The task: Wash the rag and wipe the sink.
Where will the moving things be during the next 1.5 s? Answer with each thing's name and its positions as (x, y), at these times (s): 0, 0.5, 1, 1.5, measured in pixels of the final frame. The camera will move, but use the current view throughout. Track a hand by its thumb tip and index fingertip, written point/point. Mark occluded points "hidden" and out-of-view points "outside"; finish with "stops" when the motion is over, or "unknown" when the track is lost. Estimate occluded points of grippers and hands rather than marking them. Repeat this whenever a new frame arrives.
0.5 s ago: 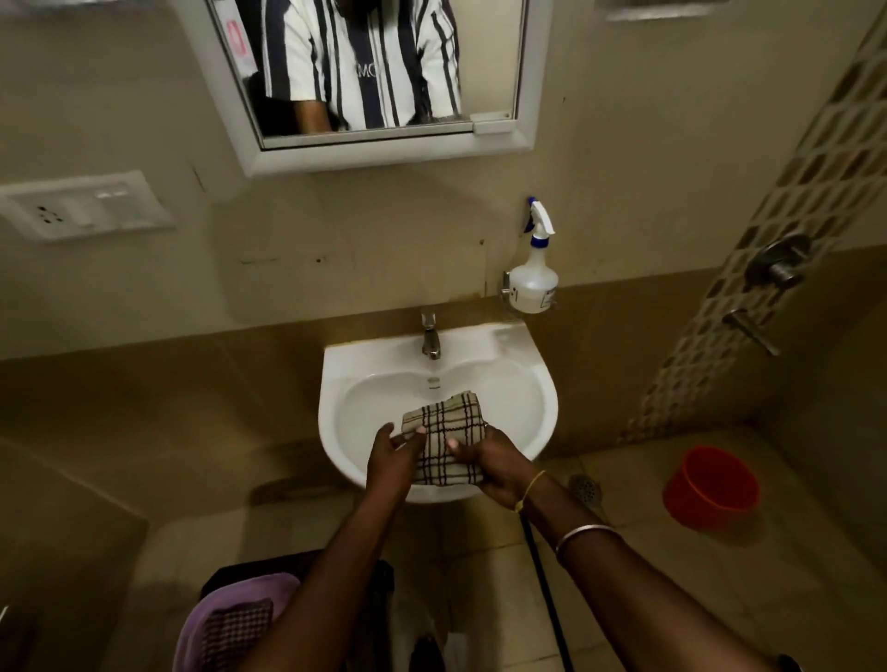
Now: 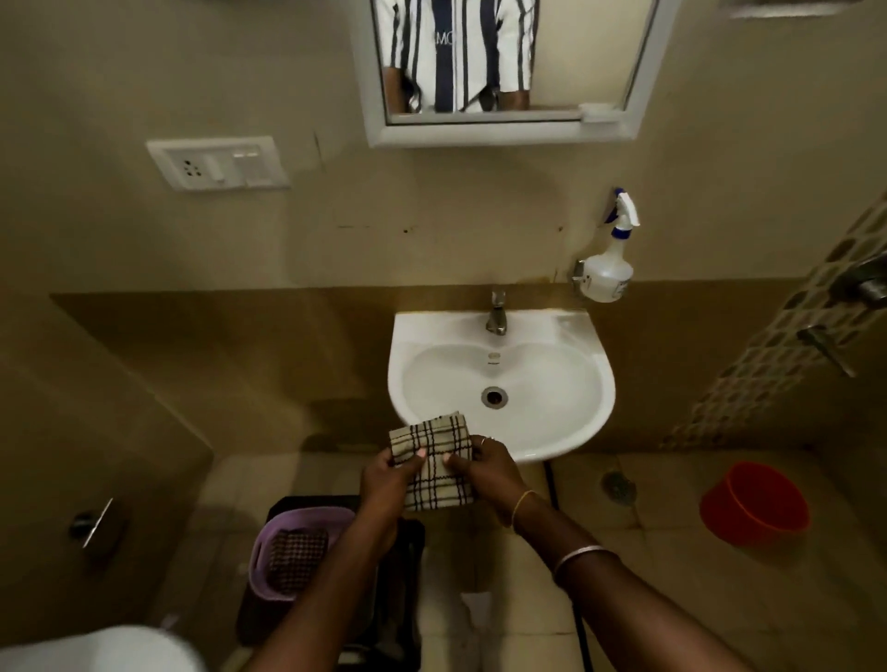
folded beige plaid rag: (434, 461) (325, 520) (328, 538) (324, 540)
left hand: (425, 456)/(421, 448) (314, 528)/(314, 513) (320, 555)/(324, 540) (314, 552)/(313, 542)
right hand: (443, 459)/(445, 447) (342, 526)/(341, 507) (335, 543)/(336, 538) (326, 543)/(324, 541)

